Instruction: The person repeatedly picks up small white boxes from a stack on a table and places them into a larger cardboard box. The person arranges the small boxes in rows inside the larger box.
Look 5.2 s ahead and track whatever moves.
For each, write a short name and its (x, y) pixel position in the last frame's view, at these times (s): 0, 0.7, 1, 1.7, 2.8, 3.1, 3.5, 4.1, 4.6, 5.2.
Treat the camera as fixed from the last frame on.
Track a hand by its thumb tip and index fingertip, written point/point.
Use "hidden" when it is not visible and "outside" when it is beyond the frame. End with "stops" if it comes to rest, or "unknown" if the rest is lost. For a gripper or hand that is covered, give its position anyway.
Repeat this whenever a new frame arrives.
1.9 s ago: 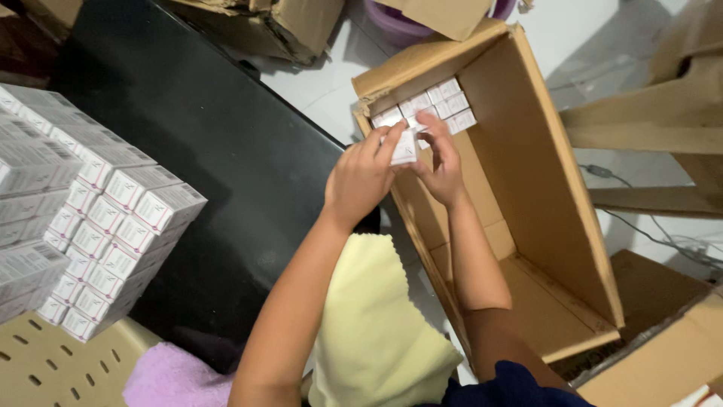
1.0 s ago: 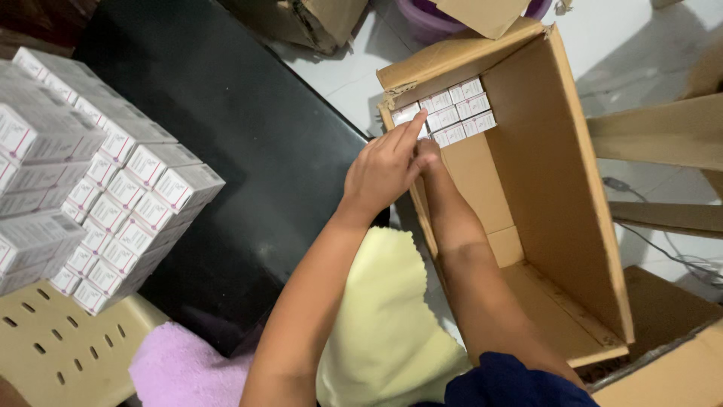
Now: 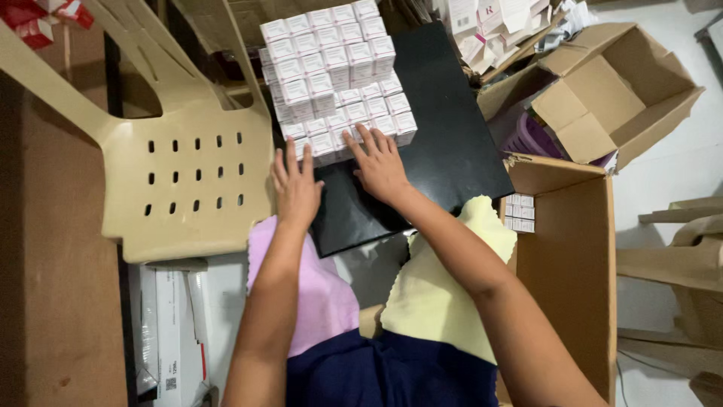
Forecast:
small white box: (342, 140) (474, 157) (559, 230) hidden hidden hidden hidden hidden hidden hidden
small white box: (297, 150) (305, 181) (498, 173) (569, 190) (538, 205) stops
small white box: (364, 131) (364, 131) (364, 131) (364, 131) (364, 131) (364, 131) (364, 131) (364, 153) (488, 180) (552, 254)
small white box: (322, 148) (322, 148) (322, 148) (322, 148) (322, 148) (322, 148) (322, 148) (326, 155) (367, 172) (555, 206)
left hand: (322, 182)/(307, 145) (314, 191)/(294, 166) (489, 188)/(496, 159) (556, 202)/(574, 177) (570, 208)/(578, 170) (561, 207)/(567, 177) (446, 172)/(450, 152) (328, 173)/(328, 154) (371, 184)/(362, 162) (545, 209)/(566, 187)
right hand: (357, 173)/(346, 133) (484, 172)/(503, 143) (568, 229)/(570, 222) (503, 222)/(500, 225) (539, 201)/(536, 207) (544, 204)/(557, 206) (499, 160)/(504, 143) (371, 163)/(365, 149) (509, 192)/(518, 171) (563, 250)/(554, 247)

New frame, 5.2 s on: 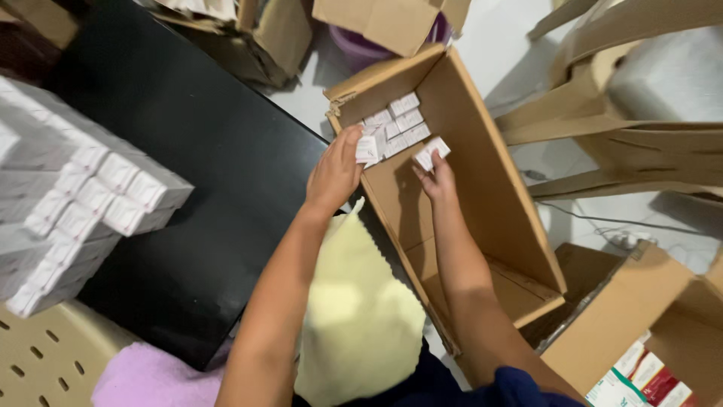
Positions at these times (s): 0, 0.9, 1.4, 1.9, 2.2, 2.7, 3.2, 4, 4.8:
small white box: (369, 148) (376, 152) (417, 135) (383, 132) hidden hidden hidden hidden hidden
small white box: (159, 190) (159, 190) (159, 190) (159, 190) (159, 190) (159, 190) (156, 175) (187, 172) hidden
small white box: (136, 217) (136, 217) (136, 217) (136, 217) (136, 217) (136, 217) (136, 217) (147, 269) (380, 145)
left hand: (362, 158)/(360, 128) (375, 164)/(362, 129) (386, 167)/(365, 119) (381, 166)/(361, 122) (377, 170)/(359, 130) (267, 206)/(259, 186) (160, 283)/(106, 269) (171, 277)/(137, 269) (393, 160)/(370, 128)
right hand: (437, 146)/(430, 145) (380, 176)/(384, 143) (414, 134)/(411, 138) (382, 140)/(387, 125) (385, 141)/(388, 130) (282, 160)/(266, 138) (161, 227)/(128, 227) (193, 202)/(177, 164) (394, 138)/(388, 139)

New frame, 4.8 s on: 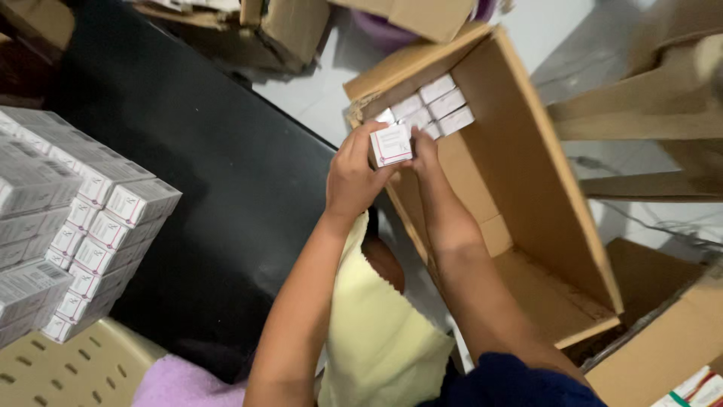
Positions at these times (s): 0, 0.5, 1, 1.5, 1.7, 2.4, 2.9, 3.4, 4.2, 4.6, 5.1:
small white box: (391, 145) (392, 137) (411, 139) (420, 138) hidden hidden hidden hidden hidden hidden hidden
small white box: hidden hidden hidden hidden hidden hidden hidden (8, 315) (469, 187) (436, 177) hidden
small white box: hidden hidden hidden hidden hidden hidden hidden outside (275, 246) (396, 167) (394, 161)
left hand: (406, 163)/(379, 128) (406, 163)/(371, 112) (416, 170)/(382, 113) (408, 168)/(375, 117) (406, 167)/(373, 117) (349, 168)/(339, 137) (31, 378)/outside (51, 336)/outside (282, 260)/(244, 246) (385, 186)/(390, 151) (389, 180)/(386, 147)
right hand: (412, 125)/(406, 126) (434, 120)/(432, 104) (410, 148)/(422, 141) (403, 131)/(412, 128) (379, 139)/(383, 131) (361, 153)/(358, 135) (68, 337)/outside (45, 314)/outside (477, 196)/(488, 175) (441, 171)/(440, 168) (429, 147)/(428, 144)

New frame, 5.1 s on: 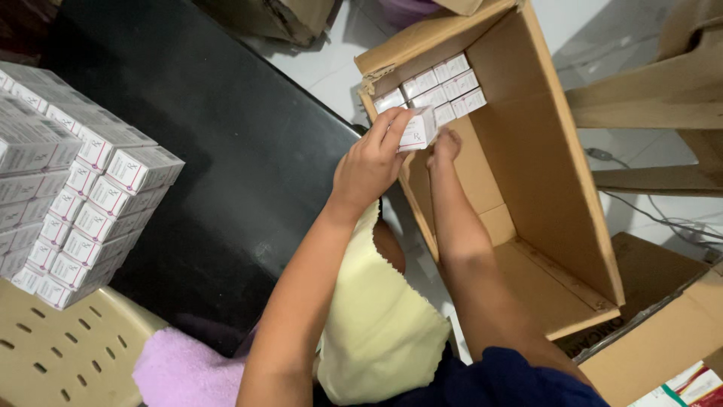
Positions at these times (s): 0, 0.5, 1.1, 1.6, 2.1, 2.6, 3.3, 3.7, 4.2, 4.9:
small white box: (416, 129) (436, 116) hidden hidden hidden hidden hidden hidden hidden hidden
left hand: (408, 150)/(408, 112) (430, 165)/(421, 106) (429, 157)/(411, 101) (427, 156)/(410, 102) (426, 152)/(409, 104) (424, 153)/(408, 110) (423, 156)/(408, 115) (423, 156)/(406, 115) (421, 157)/(405, 117) (423, 159)/(406, 127)
right hand: (448, 120)/(448, 117) (428, 135)/(444, 101) (399, 110)/(407, 107) (396, 111)/(403, 106) (397, 117)/(403, 108) (389, 102)/(404, 86) (394, 103)/(411, 97) (396, 109)/(408, 104) (392, 110)/(410, 107) (406, 133)/(390, 138)

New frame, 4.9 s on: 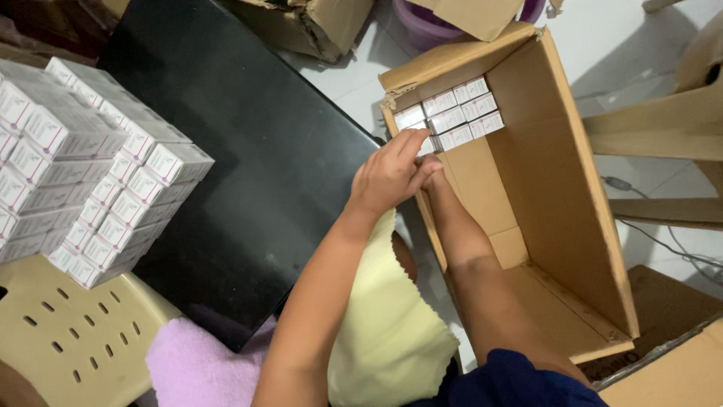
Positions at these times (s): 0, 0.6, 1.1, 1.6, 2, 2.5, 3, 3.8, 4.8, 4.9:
small white box: hidden hidden (12, 145) (250, 112) (505, 154) (454, 168) hidden hidden hidden hidden
small white box: hidden hidden outside (29, 163) (274, 163) (486, 129) (495, 124) hidden hidden hidden
left hand: (441, 165)/(426, 134) (331, 172)/(331, 151) (57, 217)/outside (50, 184)/(8, 155) (269, 180)/(248, 148) (466, 147)/(481, 107) (480, 147)/(490, 102) (495, 146)/(502, 100) (330, 219)/(326, 189) (267, 246)/(261, 218)
right hand: (422, 145)/(406, 150) (354, 134)/(351, 108) (96, 173)/(5, 151) (267, 131)/(275, 85) (517, 160)/(525, 153) (462, 162)/(462, 159) (454, 136)/(446, 125) (434, 161)/(432, 164) (412, 184)/(419, 164) (410, 183)/(415, 168)

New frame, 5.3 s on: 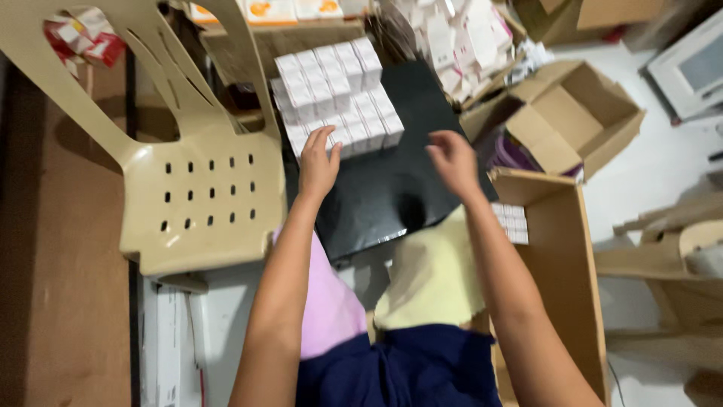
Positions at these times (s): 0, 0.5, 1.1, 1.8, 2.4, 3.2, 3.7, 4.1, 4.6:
small white box: hidden (367, 74) (497, 158) (500, 243) (535, 217) (524, 217) stops
small white box: hidden (329, 80) (442, 131) (517, 195) (515, 195) (524, 240) (523, 235) stops
pale yellow cloth: (432, 277) (432, 277) (432, 277) (432, 277) (432, 277) (432, 277) (432, 277) (428, 283) (475, 299)
left hand: (338, 142)/(333, 126) (335, 117)/(336, 101) (427, 152)/(434, 124) (499, 202)/(516, 183) (500, 203)/(516, 185) (510, 210)/(520, 182) (496, 200)/(504, 180) (451, 193)/(452, 169) (369, 183)/(359, 164)
right hand: (430, 151)/(435, 139) (362, 119)/(357, 90) (499, 168)/(517, 160) (511, 235)/(512, 240) (539, 211)/(549, 210) (524, 238)/(524, 240) (512, 218)/(518, 215) (464, 261)/(470, 246) (512, 355)/(515, 353)

